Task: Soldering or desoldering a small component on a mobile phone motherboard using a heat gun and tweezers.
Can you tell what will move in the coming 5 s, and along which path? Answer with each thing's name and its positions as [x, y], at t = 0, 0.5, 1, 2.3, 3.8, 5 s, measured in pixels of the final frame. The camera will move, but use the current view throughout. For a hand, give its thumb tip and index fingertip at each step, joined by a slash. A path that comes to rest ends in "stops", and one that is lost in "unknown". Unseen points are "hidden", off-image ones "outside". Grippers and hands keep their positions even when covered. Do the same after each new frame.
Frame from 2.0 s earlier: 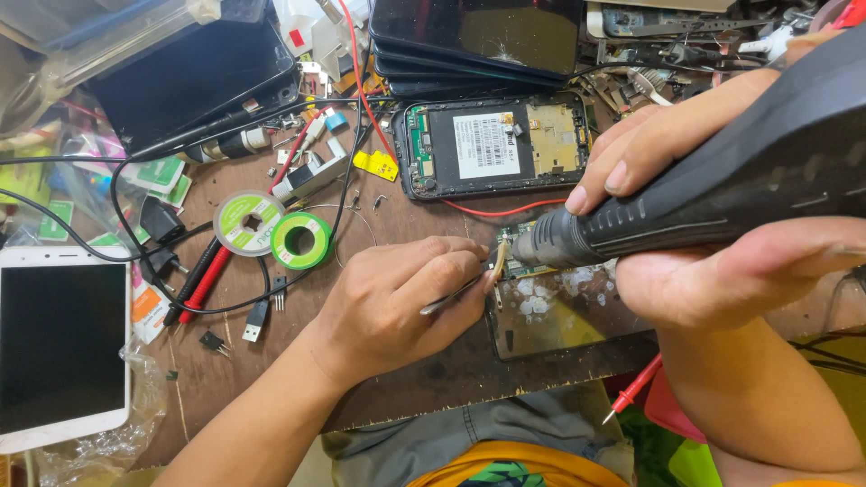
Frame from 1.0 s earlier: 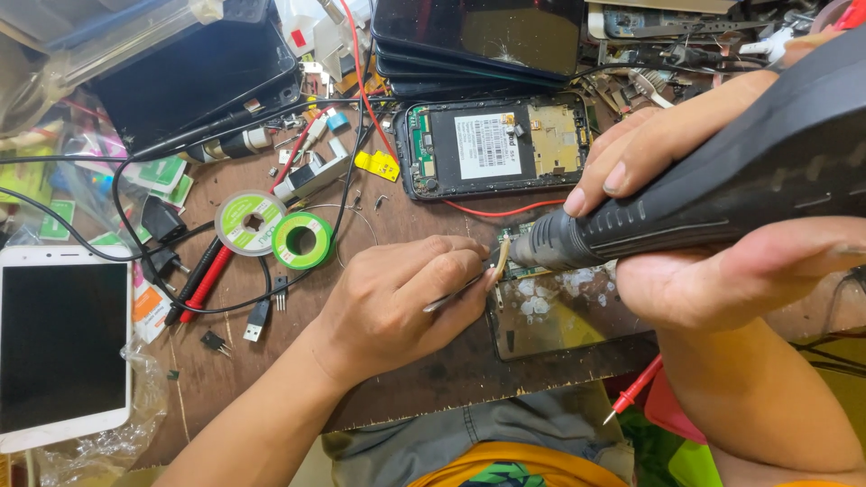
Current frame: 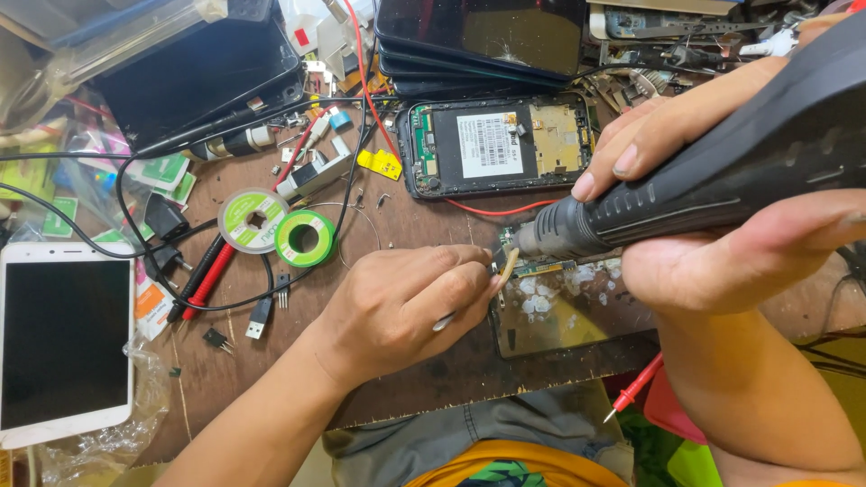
black heat gun: [731, 158] [729, 160] [731, 161] [720, 169] [689, 176] [694, 185]
metal tweezers: [463, 302] [467, 304] [466, 304] [458, 276] stops
left hand: [493, 282]/[477, 281] [489, 280]/[482, 281] [491, 283]/[482, 281] [489, 267]/[472, 256] [483, 267]/[471, 260] [481, 267]/[471, 258]
right hand: [844, 213]/[713, 64] [830, 215]/[667, 132] [842, 214]/[702, 81] [832, 228]/[753, 37] [796, 237]/[651, 162] [802, 252]/[653, 169]

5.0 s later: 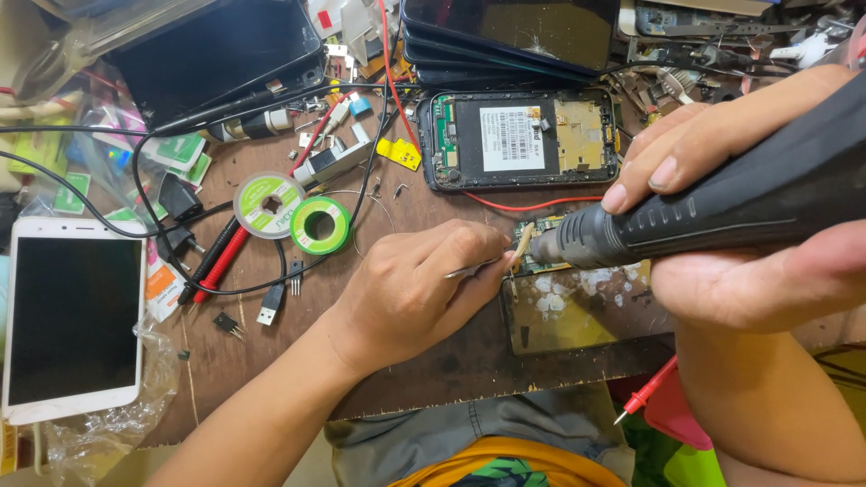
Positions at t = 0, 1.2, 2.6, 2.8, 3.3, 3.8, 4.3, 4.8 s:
black heat gun: [744, 184] [747, 186] [750, 169] [742, 163] [710, 168] [700, 189] [728, 168] [769, 162]
metal tweezers: [479, 266] [475, 262] [477, 262] [480, 266] [450, 249] [466, 249] [465, 254] [459, 255]
left hand: [503, 261]/[494, 252] [502, 259]/[492, 251] [506, 259]/[494, 248] [508, 260]/[496, 249] [485, 238]/[474, 233] [492, 243]/[478, 238] stops
right hand: outside/[692, 168] outside/[746, 91] outside/[760, 69] outside/[787, 34] [825, 214]/[678, 149] [802, 242]/[679, 170] [844, 200]/[681, 152] outside/[821, 32]

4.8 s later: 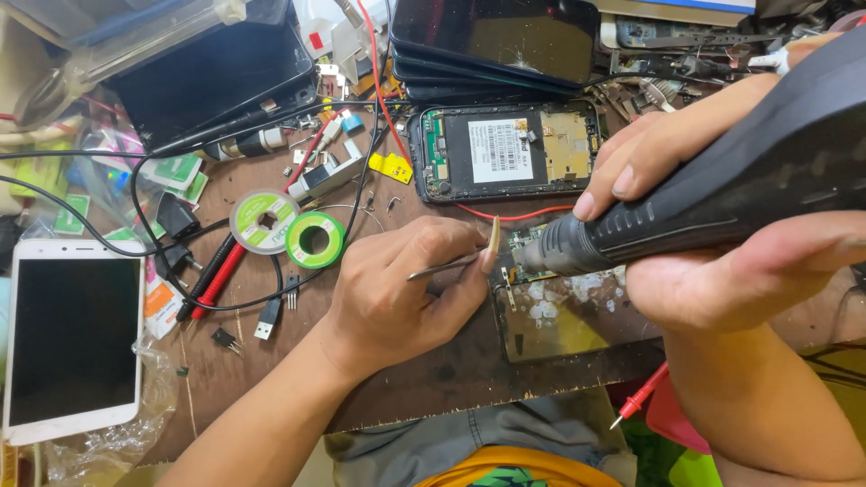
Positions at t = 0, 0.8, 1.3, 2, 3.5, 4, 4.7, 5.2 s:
black heat gun: [733, 172] [734, 168] [744, 175] [747, 175] [752, 171] [750, 175] [745, 172] [741, 173]
metal tweezers: [449, 265] [462, 271] [464, 269] [464, 271] [466, 273] [466, 273] [469, 279] [470, 279]
left hand: [483, 252]/[473, 247] [495, 263]/[486, 253] [498, 262]/[486, 251] [499, 264]/[489, 251] [500, 265]/[489, 253] [499, 265]/[489, 252] [501, 269]/[488, 259] [500, 269]/[486, 263]
right hand: [847, 234]/[777, 49] [843, 220]/[694, 96] [832, 254]/[652, 152] [859, 252]/[654, 169] [865, 224]/[729, 76] [863, 240]/[650, 188] outside/[790, 32] [854, 231]/[680, 132]

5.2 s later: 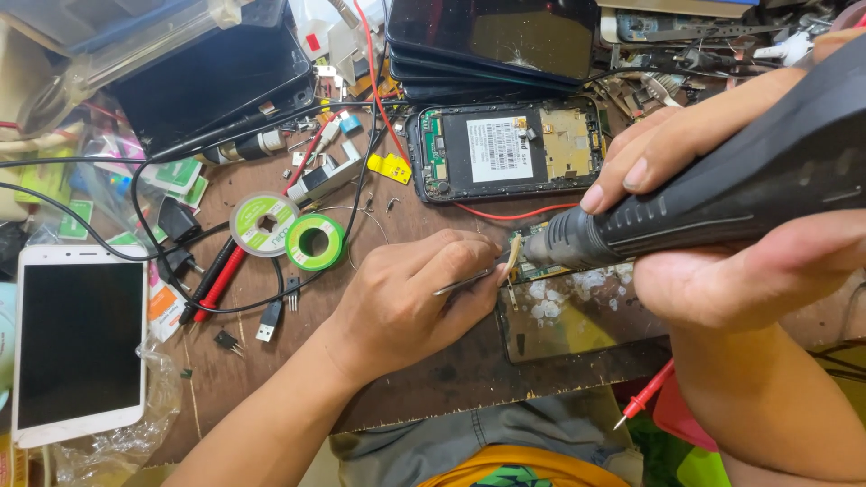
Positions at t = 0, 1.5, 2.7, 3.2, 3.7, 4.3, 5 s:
right hand: [852, 232]/[678, 129] [858, 249]/[678, 163] outside/[676, 169] [854, 254]/[681, 148] [855, 248]/[671, 167] [853, 255]/[663, 182] [859, 235]/[664, 168]

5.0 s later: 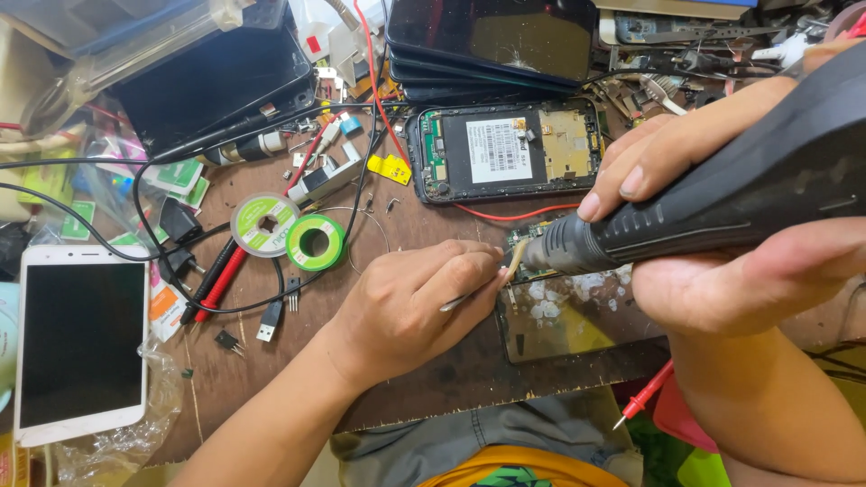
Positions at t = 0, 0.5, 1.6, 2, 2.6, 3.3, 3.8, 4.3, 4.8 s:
black heat gun: [736, 176] [735, 168] [732, 164] [733, 157] [734, 159] [728, 164] [719, 174] [719, 172] [716, 180]
metal tweezers: [470, 292] [471, 290] [471, 292] [471, 293] [470, 293] [471, 292] [476, 285] [475, 287] [434, 280]
left hand: [500, 278]/[492, 272] [500, 277]/[489, 270] [501, 277]/[494, 271] [502, 279]/[494, 272] [501, 277]/[494, 271] [501, 277]/[494, 271] [506, 274]/[494, 267] [507, 275]/[494, 265] [482, 260]/[466, 254]
right hand: [850, 237]/[661, 170] [850, 226]/[725, 74] [843, 226]/[652, 162] [845, 214]/[667, 125] [837, 206]/[724, 56] [839, 217]/[694, 88] [833, 240]/[691, 132] [835, 232]/[733, 67] [824, 246]/[677, 161]

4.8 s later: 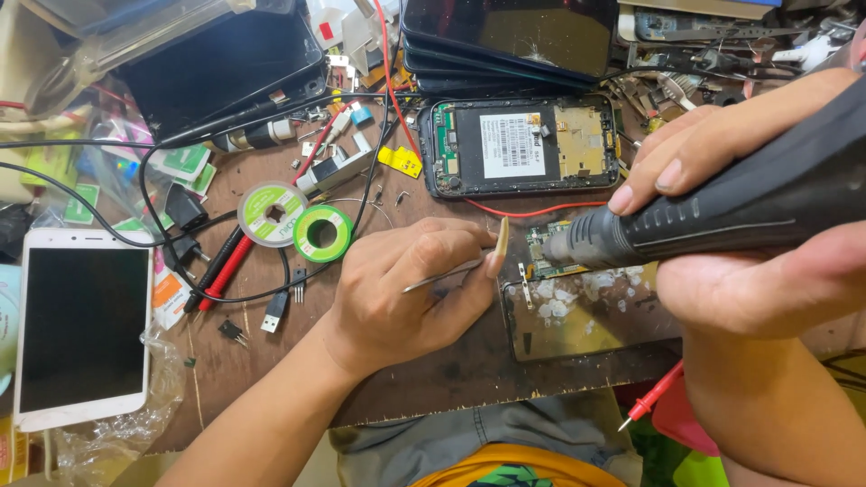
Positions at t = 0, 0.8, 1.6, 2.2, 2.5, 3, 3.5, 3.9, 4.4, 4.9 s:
black heat gun: [747, 179] [799, 165] [819, 163] [813, 160] [826, 159] [822, 172] [825, 161] [819, 160] [783, 178] [754, 179]
metal tweezers: [445, 275] [461, 269] [465, 272] [470, 274] [474, 276] [476, 278] [475, 278] [477, 276] stops
left hand: [495, 256]/[479, 249] [502, 258]/[489, 247] [508, 262]/[494, 248] [511, 265]/[499, 251] [513, 270]/[498, 257] [514, 271]/[501, 257] [516, 270]/[499, 258] [513, 272]/[501, 253] [507, 266]/[500, 252] [505, 269]/[495, 260]
right hand: outside/[702, 159] outside/[757, 74] outside/[689, 152] outside/[719, 108] outside/[736, 125] outside/[674, 186] outside/[741, 159] outside/[695, 162] outside/[682, 179] outside/[713, 166]

